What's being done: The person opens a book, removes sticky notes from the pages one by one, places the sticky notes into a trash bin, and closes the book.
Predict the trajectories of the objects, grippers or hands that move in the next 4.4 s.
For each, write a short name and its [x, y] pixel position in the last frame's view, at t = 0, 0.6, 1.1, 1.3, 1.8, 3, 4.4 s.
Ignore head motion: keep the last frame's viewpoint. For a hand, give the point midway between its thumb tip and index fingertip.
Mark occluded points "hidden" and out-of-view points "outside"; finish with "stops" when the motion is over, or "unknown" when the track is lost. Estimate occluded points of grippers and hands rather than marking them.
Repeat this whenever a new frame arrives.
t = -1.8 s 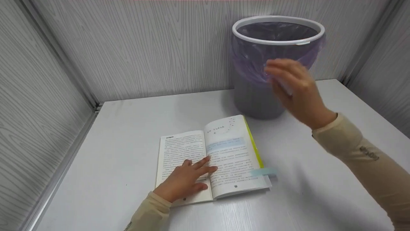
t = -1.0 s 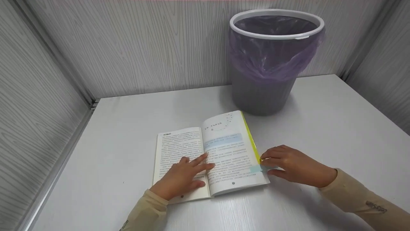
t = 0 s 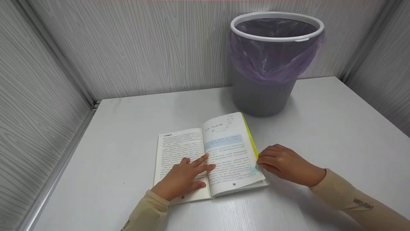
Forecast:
light blue sticky note: [254, 169] [254, 169] [254, 169] [255, 168] [257, 161] [257, 166] [254, 172]
left hand: [208, 172] [208, 172] [208, 172] [208, 172] [208, 172] [217, 172] [221, 178]
right hand: [257, 163] [256, 163] [256, 162] [255, 162] [255, 158] [257, 162] [252, 170]

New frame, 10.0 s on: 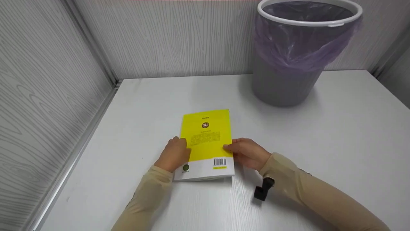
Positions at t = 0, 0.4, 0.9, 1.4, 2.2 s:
yellow and white paperback book: [205, 144] [205, 140] [203, 139] [204, 118] [219, 122]
left hand: [185, 145] [216, 153] [214, 153] [200, 134] [204, 127]
right hand: [219, 142] [222, 138] [221, 128] [207, 144] [236, 141]

